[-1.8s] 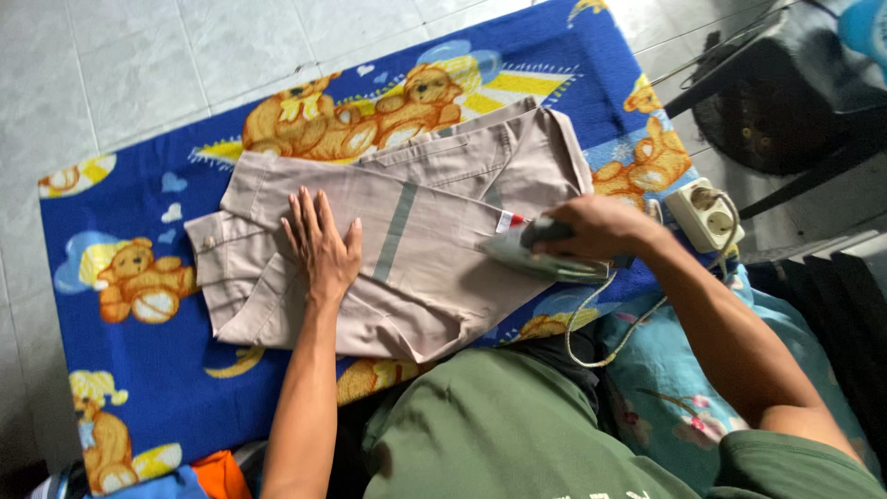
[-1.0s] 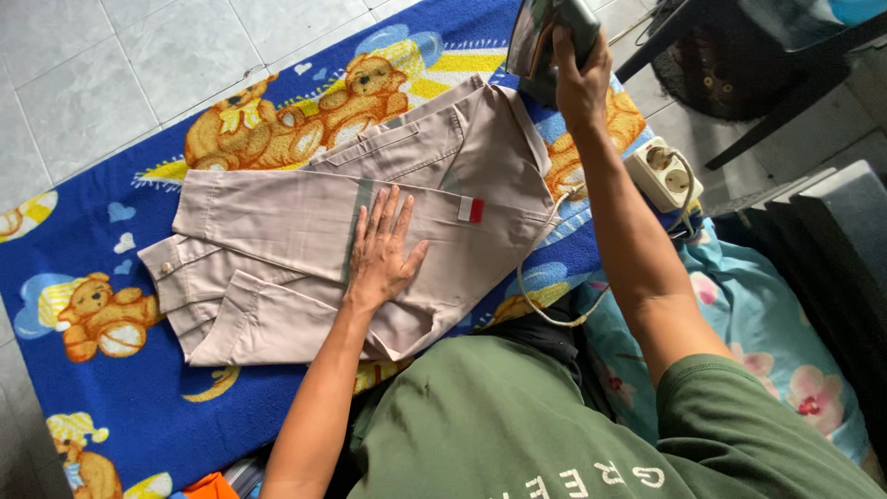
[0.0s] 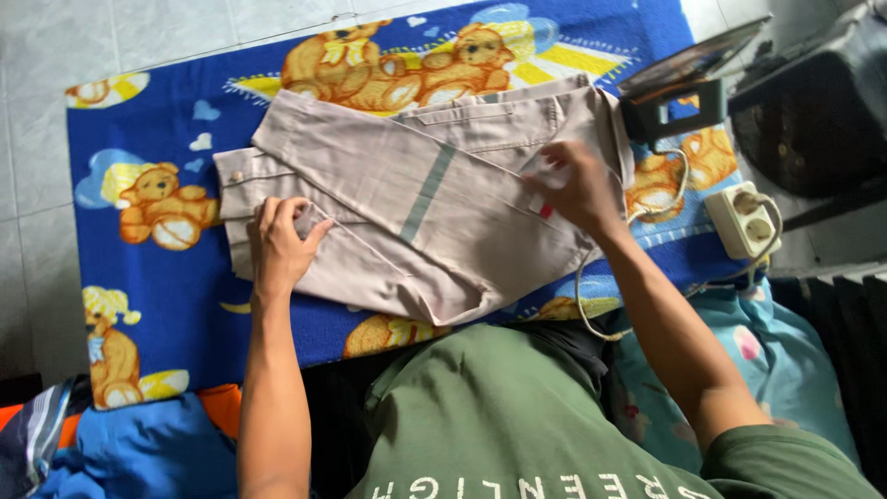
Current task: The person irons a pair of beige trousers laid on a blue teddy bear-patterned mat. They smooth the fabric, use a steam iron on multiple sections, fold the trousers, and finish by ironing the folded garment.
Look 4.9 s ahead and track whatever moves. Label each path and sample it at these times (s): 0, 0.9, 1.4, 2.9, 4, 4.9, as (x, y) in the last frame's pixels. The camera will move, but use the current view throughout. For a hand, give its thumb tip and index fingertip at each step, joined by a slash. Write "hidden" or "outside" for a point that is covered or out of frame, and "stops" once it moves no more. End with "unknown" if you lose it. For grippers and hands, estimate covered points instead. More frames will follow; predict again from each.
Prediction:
beige garment with grey stripes: (430, 205) (418, 187) (425, 181) (425, 179) (420, 174) (433, 186)
left hand: (330, 223)/(305, 205) (236, 219)/(213, 217) (237, 244)/(219, 259) (241, 249)/(226, 275) (345, 224)/(284, 184) (432, 105)/(418, 71)
right hand: (528, 177)/(546, 155) (563, 112)/(588, 120) (565, 209)/(603, 197) (437, 231)/(443, 171) (446, 220)/(452, 168) (529, 209)/(549, 163)

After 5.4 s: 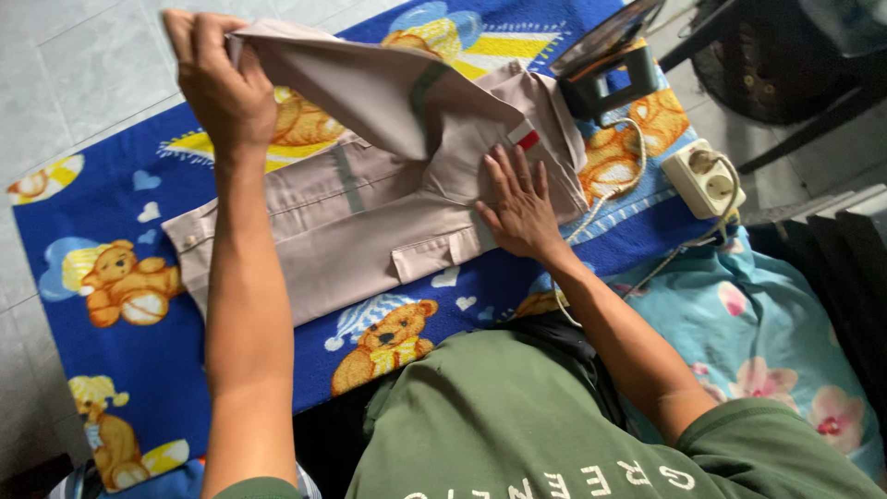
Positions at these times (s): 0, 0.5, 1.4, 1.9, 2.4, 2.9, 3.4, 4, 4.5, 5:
beige garment with grey stripes: (388, 194) (383, 200) (354, 212) (378, 210) (370, 207) (351, 209) stops
left hand: (237, 52)/(236, 39) (185, 185)/(179, 179) (204, 337)/(181, 314) (204, 295)/(189, 303) (183, 297)/(174, 306) (167, 298)/(159, 306) (176, 299)/(167, 308) (173, 296)/(173, 310) (174, 292)/(170, 308) (195, 273)/(179, 268)
right hand: (479, 207)/(490, 157) (506, 190)/(512, 173) (478, 223)/(480, 204) (393, 169)/(408, 165) (363, 241)/(359, 186) (378, 232)/(383, 176) (444, 212)/(450, 160) (422, 191)/(434, 175) (408, 174)/(401, 166) (385, 211)/(380, 165)

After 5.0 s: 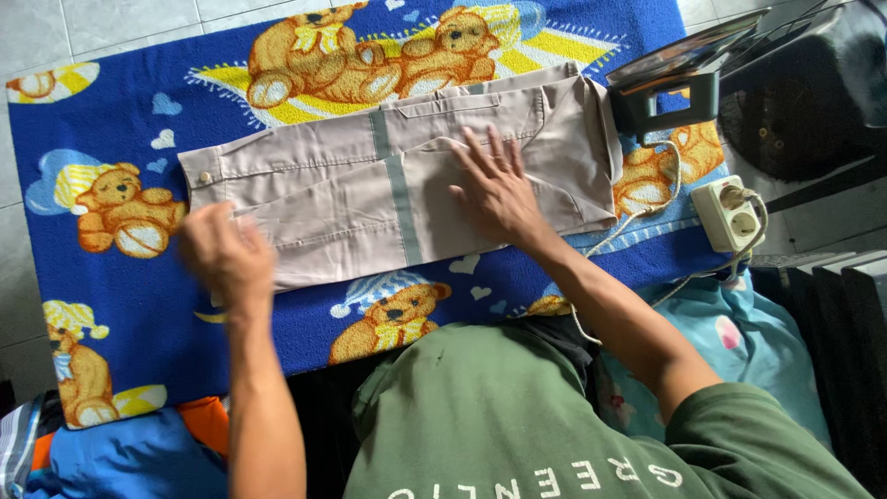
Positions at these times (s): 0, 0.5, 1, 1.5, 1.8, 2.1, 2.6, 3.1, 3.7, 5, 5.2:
grey-green electric iron: (668, 86) (668, 86) (668, 86) (668, 86) (668, 86) (668, 86) (633, 66) (477, 184) (533, 201) (561, 206) (564, 219)
left hand: (246, 220)/(231, 212) (521, 232)/(527, 176) (519, 236)/(521, 168) (516, 235)/(514, 164) (490, 202)/(465, 132) (483, 199)/(454, 138) (464, 202)/(428, 149) (424, 212)/(383, 167) stops
right hand: (451, 189)/(454, 142) (546, 219)/(551, 177) (575, 214)/(592, 169) (536, 241)/(547, 195) (569, 235)/(574, 195) (645, 132)/(686, 130) (639, 47)/(640, 42) (457, 167)/(486, 158) (520, 189)/(542, 174) (549, 194)/(571, 181) (550, 204)/(573, 197)

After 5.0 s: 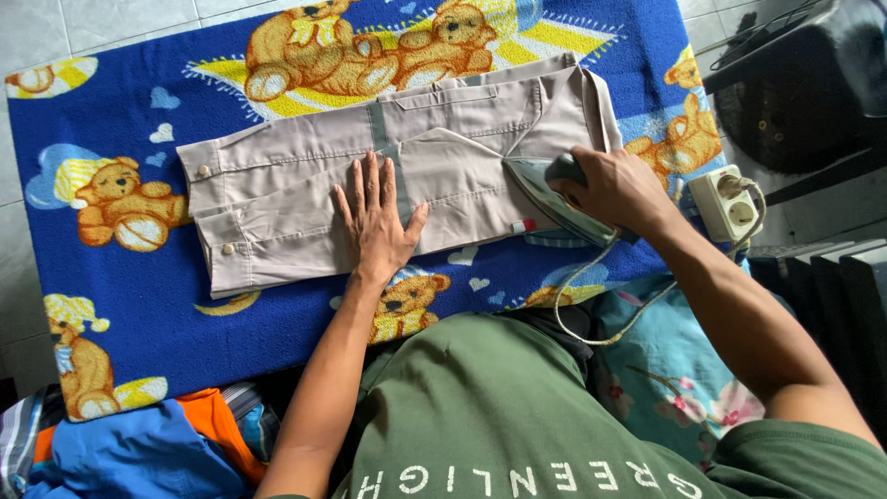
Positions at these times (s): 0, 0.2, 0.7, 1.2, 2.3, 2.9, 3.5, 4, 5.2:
grey-green electric iron: (565, 198) (569, 212) (459, 171) (490, 220) (450, 210) (513, 182) (536, 198) (451, 180) (425, 238)
left hand: (425, 205)/(385, 158) (425, 206)/(385, 159) (414, 203)/(381, 162) (395, 198)/(367, 158) (401, 202)/(368, 156) (404, 204)/(368, 158) (403, 205)/(368, 160) (399, 204)/(366, 161) (328, 211)/(287, 177)
right hand: (553, 187)/(575, 173) (554, 197)/(578, 190) (444, 141)/(469, 135) (480, 199)/(510, 188) (441, 192)/(464, 188) (498, 161)/(523, 145) (517, 178)/(549, 167) (433, 155)/(462, 144) (413, 219)/(439, 205)

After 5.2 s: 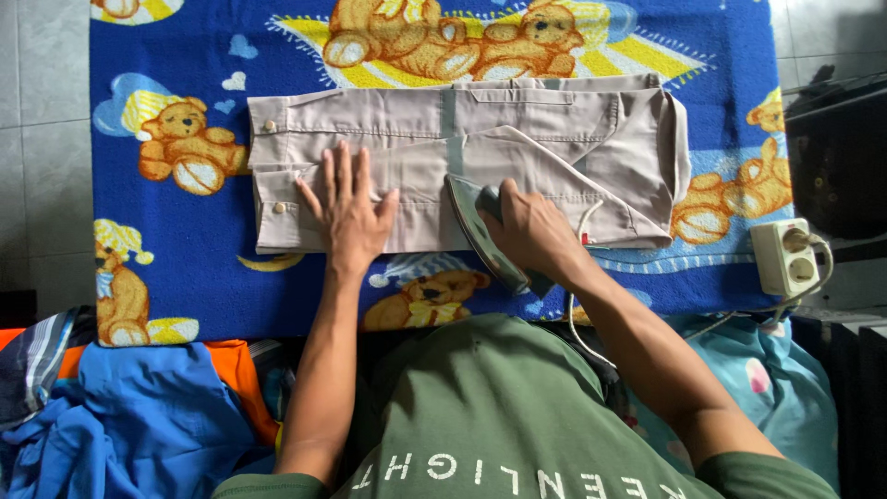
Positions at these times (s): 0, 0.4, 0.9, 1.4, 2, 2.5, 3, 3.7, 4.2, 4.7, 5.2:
grey-green electric iron: (493, 233) (434, 187) (446, 212) (387, 194) (409, 219) (348, 207) (416, 218) (410, 248) (336, 249) (412, 219) (408, 192)
left hand: (395, 190)/(362, 151) (382, 196)/(347, 153) (308, 208)/(280, 169) (300, 210)/(267, 169) (295, 207)/(262, 167) (282, 209)/(261, 169) (273, 206)/(258, 168) (264, 210)/(244, 172) (257, 205)/(219, 177) (267, 201)/(233, 168) (328, 206)/(309, 164)
right hand: (483, 212)/(510, 203) (420, 160)/(445, 152) (433, 192)/(456, 180) (366, 175)/(389, 163) (393, 208)/(415, 189) (317, 191)/(340, 177) (392, 216)/(410, 191) (385, 250)/(404, 228) (300, 253)/(313, 221) (399, 208)/(413, 192) (388, 167)/(408, 157)

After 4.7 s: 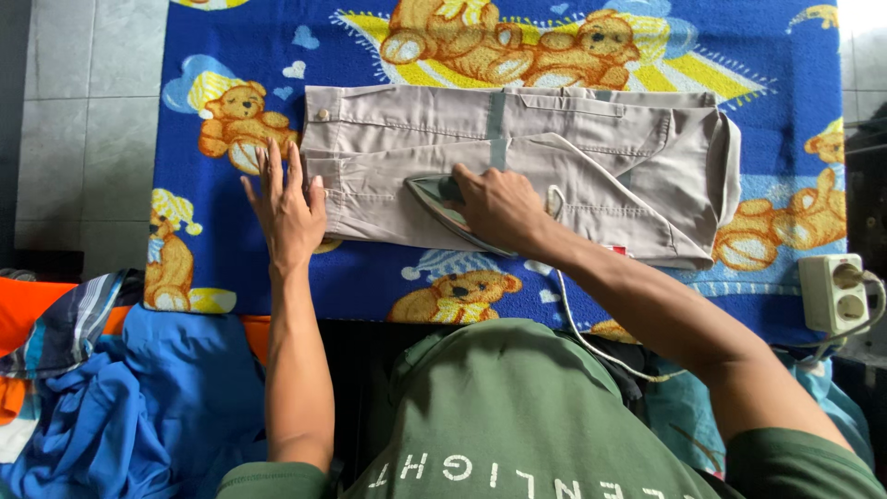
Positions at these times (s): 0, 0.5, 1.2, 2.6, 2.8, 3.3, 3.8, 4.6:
grey-green electric iron: (462, 211) (459, 184) (598, 213) (672, 235) (627, 200) (618, 217) (595, 227) (558, 233)
left hand: (321, 179)/(294, 144) (378, 190)/(365, 147) (422, 187)/(392, 145) (545, 199)/(532, 141) (526, 196)/(520, 149) (502, 203)/(483, 148) (502, 203)/(484, 148) (486, 195)/(478, 148)
right hand: (450, 198)/(465, 184) (442, 157)/(462, 149) (593, 196)/(621, 188) (666, 224)/(693, 217) (615, 177)/(645, 174) (606, 194)/(636, 191) (590, 214)/(617, 207) (555, 220)/(584, 214)

